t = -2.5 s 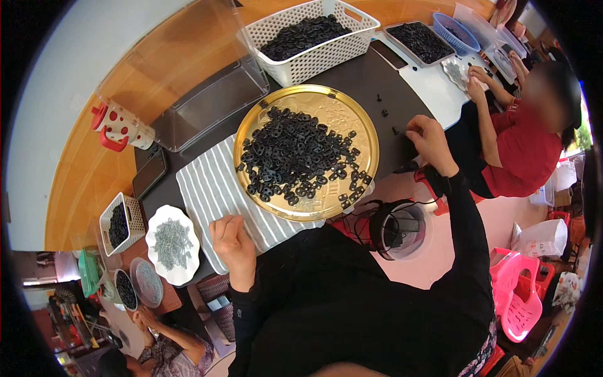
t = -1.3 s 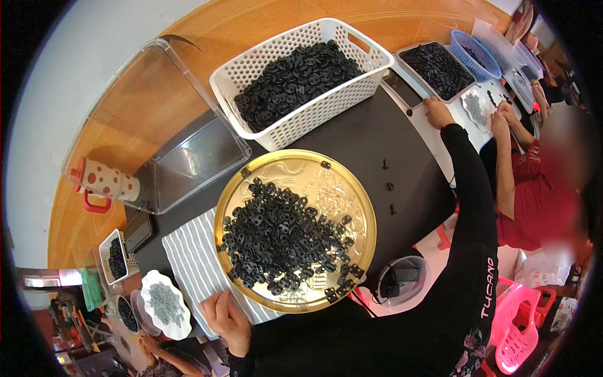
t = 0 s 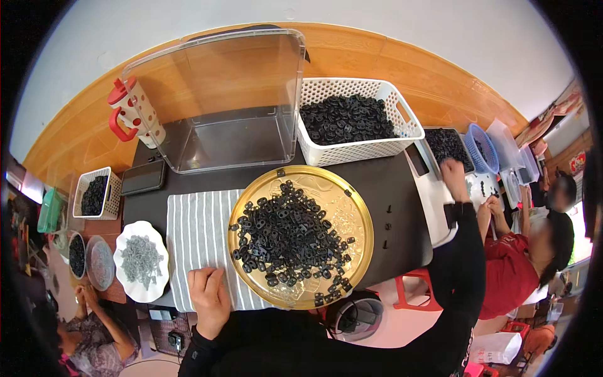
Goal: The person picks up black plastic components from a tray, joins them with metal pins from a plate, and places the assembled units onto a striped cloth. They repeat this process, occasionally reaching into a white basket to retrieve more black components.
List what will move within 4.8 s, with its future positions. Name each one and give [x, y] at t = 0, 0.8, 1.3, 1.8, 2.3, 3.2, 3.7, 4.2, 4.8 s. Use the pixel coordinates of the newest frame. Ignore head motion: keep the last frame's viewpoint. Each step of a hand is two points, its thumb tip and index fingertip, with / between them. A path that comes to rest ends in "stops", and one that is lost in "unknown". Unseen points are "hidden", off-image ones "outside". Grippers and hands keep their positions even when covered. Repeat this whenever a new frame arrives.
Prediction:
black plastic buckle base: hidden hidden hidden hidden hidden [239, 295] [234, 291] [252, 302] [262, 299]
left hand: [217, 282]/[220, 270] [220, 274]/[222, 269] [222, 291]/[223, 282] [248, 304]/[248, 297] [274, 309]/[278, 303] [237, 298]/[239, 286] [231, 293]/[233, 285] [248, 303]/[250, 294] [259, 299]/[261, 292]
right hand: [441, 166]/[443, 172] [348, 259]/[345, 249] [332, 261]/[327, 248] [328, 261]/[332, 258] [280, 312]/[281, 310] [336, 279]/[335, 274] [328, 278]/[325, 272] [306, 294]/[306, 290] [316, 278]/[318, 275]

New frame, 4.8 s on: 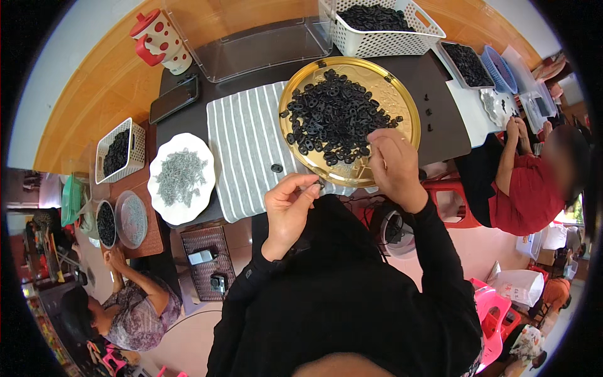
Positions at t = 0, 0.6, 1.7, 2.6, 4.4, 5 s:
black plastic buckle base: [319, 185] [327, 181] [324, 186] [310, 186] [295, 189] [299, 189]
left hand: [316, 186]/[318, 176] [322, 183]/[325, 169] [321, 189]/[321, 173] [306, 189]/[306, 172] [292, 191]/[291, 175] [292, 188]/[294, 174]
right hand: [373, 153]/[375, 149] [335, 175]/[329, 170] [334, 182]/[332, 183] [382, 155]/[380, 151] [314, 178]/[306, 167] [309, 183]/[298, 178]

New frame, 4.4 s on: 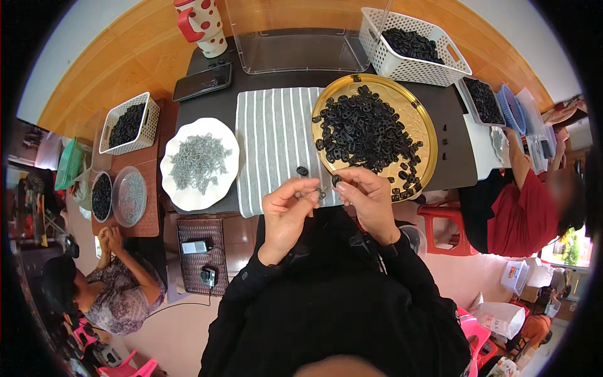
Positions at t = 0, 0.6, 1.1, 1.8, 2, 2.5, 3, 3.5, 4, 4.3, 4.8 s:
black oval plastic cap: [336, 180] [327, 187] [330, 183] [326, 188] [326, 187] [327, 192] [330, 200] hidden hidden hidden hidden
left hand: [316, 195]/[319, 180] [318, 192]/[321, 179] [319, 194]/[322, 180] [320, 196]/[323, 181] [320, 196]/[322, 180] [322, 202]/[323, 182] [326, 207]/[328, 192] [302, 196]/[303, 179] [302, 176]/[303, 163] [295, 174]/[294, 168] [304, 177]/[307, 167]
right hand: [339, 186]/[333, 175] [333, 190]/[323, 183] [338, 187]/[336, 178] [334, 195]/[332, 189] [332, 195]/[332, 186] [328, 205]/[332, 191] [334, 207]/[335, 198] [410, 109]/[408, 100] [423, 113]/[421, 106] [397, 176]/[398, 172] [376, 192]/[375, 189]

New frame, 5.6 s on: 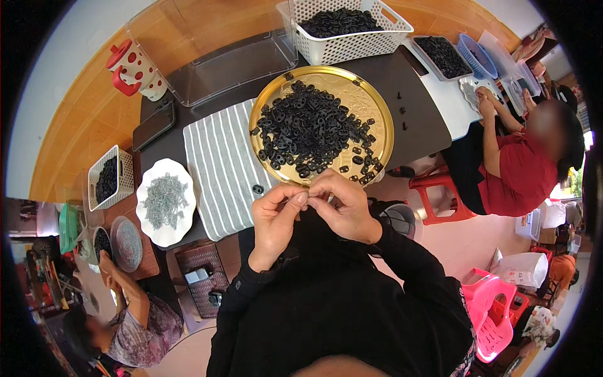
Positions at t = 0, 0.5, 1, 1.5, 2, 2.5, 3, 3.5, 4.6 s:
black plastic buckle base: hidden hidden hidden hidden hidden hidden [293, 200] [286, 205] [262, 212]
left hand: [304, 195]/[308, 192] [296, 188]/[296, 183] [301, 174]/[300, 167] [240, 188]/[240, 179] [290, 164]/[290, 151] [286, 166]/[289, 162] [286, 201]/[292, 192] [281, 206]/[282, 194] [257, 215]/[256, 201]
right hand: [309, 201]/[313, 196] [352, 178]/[353, 168] [347, 181]/[346, 169] [346, 178]/[348, 169] [348, 180]/[351, 172] [345, 181]/[346, 173] [301, 193]/[296, 184] [292, 197]/[284, 191] [269, 208]/[260, 195]

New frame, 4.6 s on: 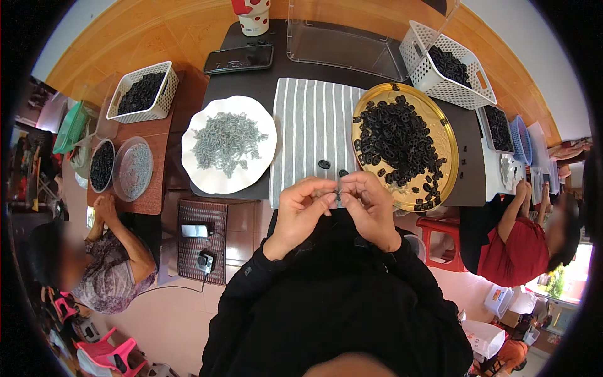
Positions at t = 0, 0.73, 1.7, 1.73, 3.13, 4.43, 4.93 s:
black plastic buckle base: [337, 197] [320, 191] [350, 199] [351, 199] [351, 197] [362, 206] hidden
black oval plastic cap: [343, 173] hidden [351, 184] [351, 185] [350, 190] [361, 204] hidden
left hand: [331, 198]/[336, 185] [315, 192]/[319, 180] [344, 203]/[349, 182] [345, 202]/[349, 181] [347, 201]/[351, 183] [358, 211]/[363, 196] [352, 206]/[359, 187]
right hand: [345, 196]/[344, 180] [344, 189]/[341, 178] [359, 184]/[360, 181] [359, 184]/[360, 181] [359, 192]/[360, 192] [364, 209]/[369, 199] [415, 168]/[416, 160]

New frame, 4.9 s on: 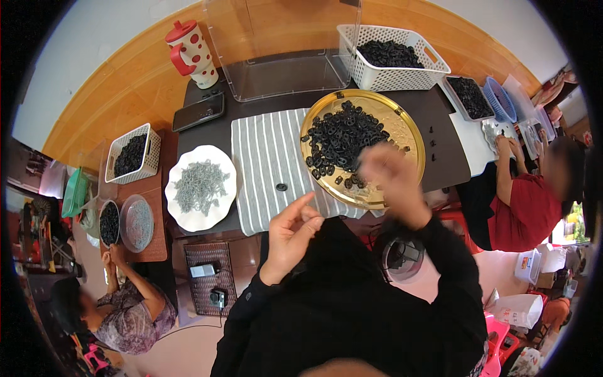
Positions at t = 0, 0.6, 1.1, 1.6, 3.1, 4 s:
left hand: [315, 219]/[316, 200] [279, 195]/[282, 183] [287, 198]/[289, 192] [303, 198]/[306, 188] [322, 218]/[325, 209] [331, 214]/[334, 206]
right hand: [364, 166]/[363, 158] [381, 169]/[378, 166] [364, 188]/[360, 183] [343, 187]/[340, 182] [366, 195]/[366, 184] [385, 181]/[377, 177]

